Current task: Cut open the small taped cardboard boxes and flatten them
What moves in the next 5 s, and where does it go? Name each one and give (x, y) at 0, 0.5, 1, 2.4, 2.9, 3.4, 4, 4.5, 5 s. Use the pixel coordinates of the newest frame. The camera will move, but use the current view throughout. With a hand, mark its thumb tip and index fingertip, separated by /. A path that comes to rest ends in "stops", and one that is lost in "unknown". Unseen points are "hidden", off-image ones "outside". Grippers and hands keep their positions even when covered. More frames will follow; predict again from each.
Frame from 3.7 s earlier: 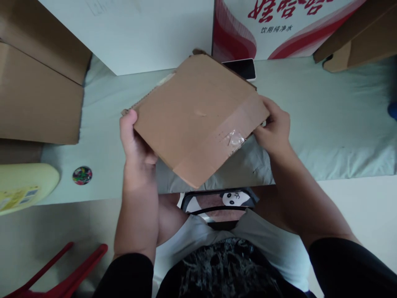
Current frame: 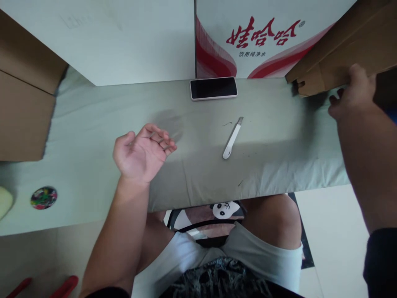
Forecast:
small taped cardboard box: (363, 46) (360, 50) (357, 55) (335, 50) hidden hidden hidden hidden hidden
small taped cardboard box: (22, 118) (22, 118) (22, 118) (22, 118) (22, 118) (22, 118) hidden (77, 77) (183, 128)
left hand: (134, 125)/(152, 134) (140, 130)/(159, 135) (137, 129)/(156, 136) (144, 127)/(155, 132) (121, 120)/(135, 132) outside outside (21, 158)/outside (118, 129)/(114, 118)

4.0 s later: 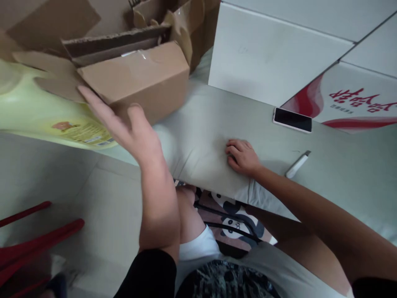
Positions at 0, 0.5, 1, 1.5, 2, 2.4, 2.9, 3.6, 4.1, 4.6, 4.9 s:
small taped cardboard box: (133, 79) (289, 85) (296, 135) (304, 140) (289, 145) (308, 143) (296, 144) (287, 123) (290, 125) (287, 130) (285, 130)
left hand: (134, 106)/(87, 81) (228, 112)/(219, 90) (260, 118)/(250, 110) (266, 113)/(256, 135) unknown
right hand: (229, 157)/(226, 155) (309, 148)/(319, 135) (371, 160)/(343, 155) (361, 151)/(348, 135) outside/(360, 140) (362, 142)/(351, 128) (390, 151)/(352, 143) (356, 142)/(326, 129) (327, 161)/(309, 136) (327, 146)/(304, 140) (296, 161)/(298, 150)

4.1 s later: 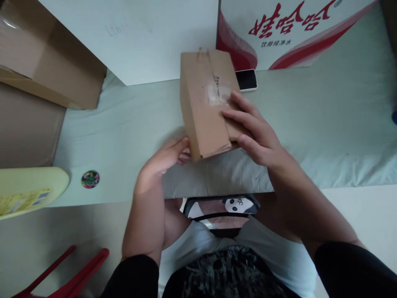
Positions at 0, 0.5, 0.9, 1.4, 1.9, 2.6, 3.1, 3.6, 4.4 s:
small taped cardboard box: (210, 103) (199, 115) (199, 116) (217, 125) (226, 130) (223, 130) (224, 130) (208, 132) (199, 114)
white utility knife: (251, 145) (251, 145) (253, 134) (330, 92) (291, 145) (282, 158) (307, 165) (334, 133) (259, 124)
left hand: (193, 138)/(194, 143) (199, 143)/(201, 123) (199, 141)/(202, 122) (220, 155)/(225, 133) (229, 159)/(234, 137) (224, 154)/(230, 137) (224, 153)/(229, 138) (191, 144)/(197, 129) (176, 144)/(157, 115)
right hand: (234, 143)/(217, 115) (243, 117)/(233, 113) (249, 132)/(250, 118) (283, 98)/(294, 93) (248, 135)/(252, 130) (244, 148)/(248, 144) (250, 156)/(261, 157) (304, 122)/(335, 124) (237, 133)/(233, 132)

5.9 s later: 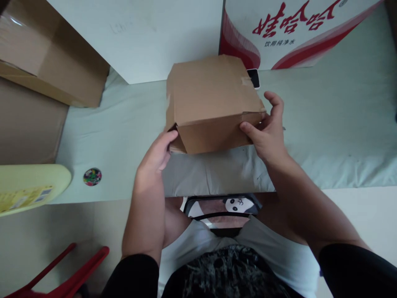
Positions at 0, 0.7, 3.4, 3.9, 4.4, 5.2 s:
small taped cardboard box: (214, 105) (205, 100) (206, 145) (214, 149) (217, 159) (217, 162)
left hand: (182, 132)/(186, 130) (185, 139)/(168, 142) (159, 127)/(168, 132) (165, 127)/(170, 125) (178, 131)/(172, 121) (173, 131)/(173, 125)
right hand: (238, 123)/(259, 92) (254, 108)/(248, 126) (253, 124)/(251, 118) (247, 118)/(252, 115) unknown

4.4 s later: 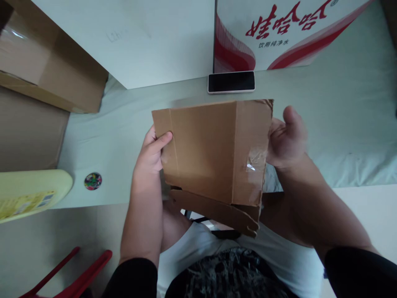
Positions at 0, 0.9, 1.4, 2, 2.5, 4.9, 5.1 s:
small taped cardboard box: (214, 161) (218, 163) (218, 167) (222, 154) (191, 94) (325, 55) (325, 55)
left hand: (174, 134)/(169, 125) (169, 134)/(170, 128) (174, 134)/(176, 131) (181, 132)/(179, 126) (129, 117)/(140, 117) (92, 134)/(94, 147) (59, 145)/(60, 158)

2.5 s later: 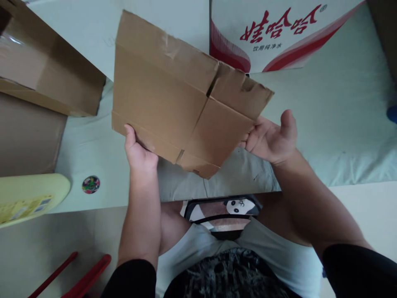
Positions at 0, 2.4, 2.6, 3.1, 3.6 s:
small taped cardboard box: (186, 99) (314, 60) stops
small taped cardboard box: (50, 63) (50, 63) (50, 63) (78, 76) (185, 149)
left hand: (126, 120)/(138, 120) (90, 137)/(91, 151) (56, 149)/(58, 163) (12, 166)/(29, 178) (75, 133)/(89, 134)
right hand: (283, 109)/(245, 124) (194, 118)/(191, 110) (123, 120)/(119, 117) (55, 114)/(58, 107) (199, 199)/(194, 206)

